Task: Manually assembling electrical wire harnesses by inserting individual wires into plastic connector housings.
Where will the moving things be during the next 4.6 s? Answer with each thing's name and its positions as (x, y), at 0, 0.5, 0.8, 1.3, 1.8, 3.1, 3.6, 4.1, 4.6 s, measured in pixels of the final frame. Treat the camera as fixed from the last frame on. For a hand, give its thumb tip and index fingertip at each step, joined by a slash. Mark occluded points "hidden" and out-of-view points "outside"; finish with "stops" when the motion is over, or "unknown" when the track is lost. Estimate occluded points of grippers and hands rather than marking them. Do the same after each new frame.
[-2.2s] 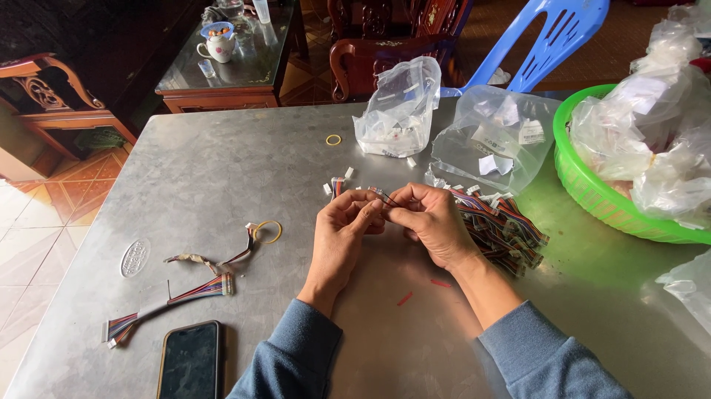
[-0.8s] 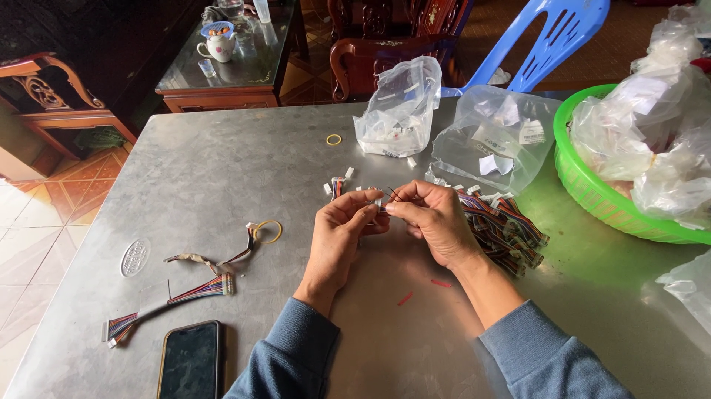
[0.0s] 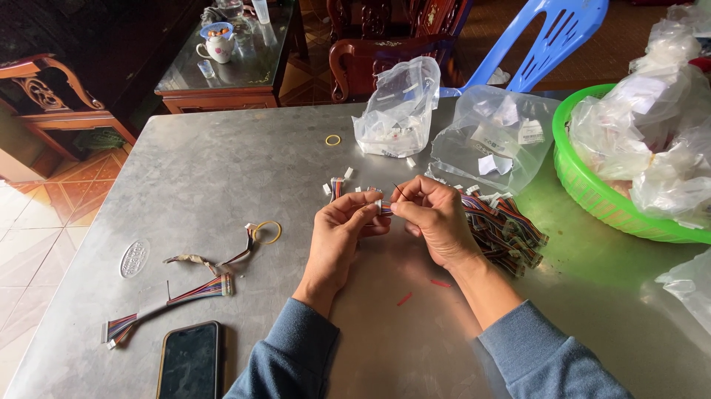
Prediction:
multicolored wire harness: (389, 208) (387, 207) (390, 203) (387, 205) (385, 204) (388, 206) (445, 196) hidden hidden
white plastic connector housing: (378, 205) (377, 205) (379, 205) (379, 204) (380, 202) (381, 205) (427, 186) hidden hidden
left hand: (375, 205)/(381, 197) (374, 205)/(380, 195) (375, 205)/(381, 195) (375, 205)/(381, 195) (376, 202)/(379, 196) (372, 210)/(381, 198) (350, 222)/(335, 184) (343, 224)/(357, 199) (338, 222)/(355, 206)
right hand: (390, 206)/(399, 208) (389, 211)/(397, 211) (389, 209)/(396, 210) (385, 209)/(392, 208) (384, 209)/(391, 209) (382, 212)/(387, 214) (430, 197)/(438, 189) (398, 179)/(399, 171) (367, 183)/(345, 186)

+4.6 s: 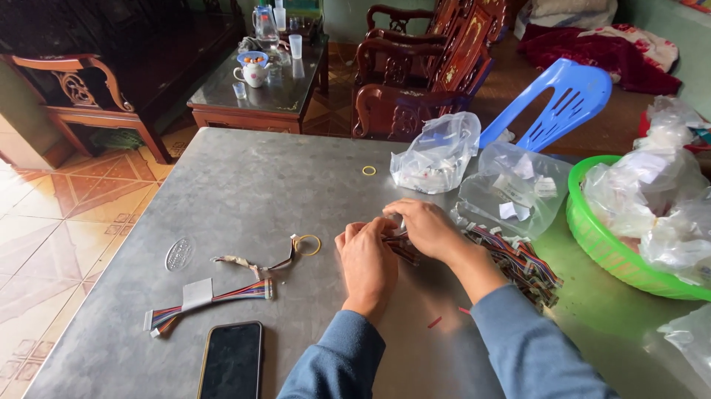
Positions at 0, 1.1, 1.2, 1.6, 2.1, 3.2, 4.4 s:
multicolored wire harness: hidden (427, 241) (431, 227) (432, 216) (438, 224) (433, 218) (448, 219)
white plastic connector housing: (426, 215) (426, 215) (426, 215) (426, 215) (426, 215) (426, 215) (410, 215)
left hand: (378, 245)/(395, 232) (368, 227)/(378, 214) (376, 219)/(383, 212) (433, 236)/(429, 235) (433, 246)/(434, 247) (432, 233)/(435, 236) (377, 221)/(374, 213)
right hand: (407, 213)/(385, 213) (430, 244)/(426, 243) (429, 232)/(430, 231) (426, 225)/(430, 224) (431, 228)/(436, 236) (446, 211)/(438, 222) (437, 227)/(440, 227)

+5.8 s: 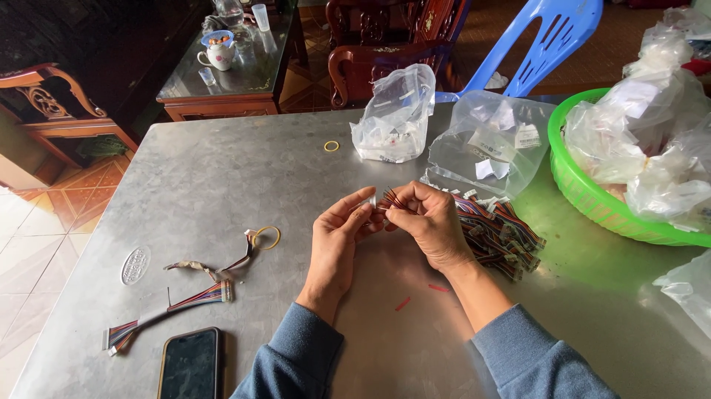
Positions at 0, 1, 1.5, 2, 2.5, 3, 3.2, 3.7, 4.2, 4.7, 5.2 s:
left hand: (370, 206)/(372, 189) (371, 207)/(373, 190) (373, 210)/(372, 192) (372, 208)/(373, 197) (374, 205)/(378, 203) (377, 215)/(379, 195) stops

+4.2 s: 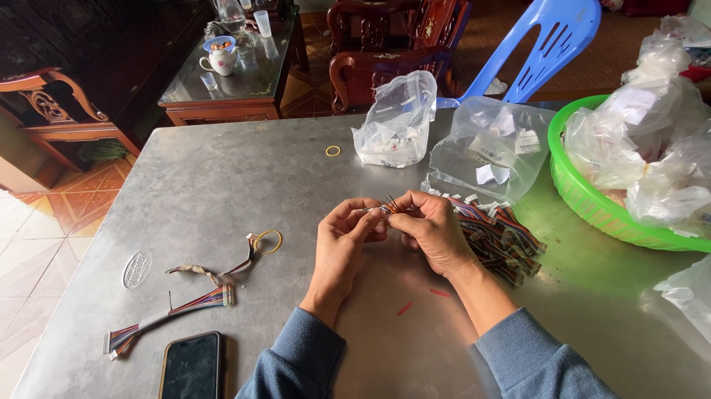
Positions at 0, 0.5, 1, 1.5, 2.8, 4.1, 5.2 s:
right hand: (382, 220)/(386, 217) (389, 214)/(395, 212) (393, 219)/(400, 218) (388, 218)/(394, 219) (391, 218)/(400, 218) (390, 217)/(394, 217) (392, 219)/(402, 219)

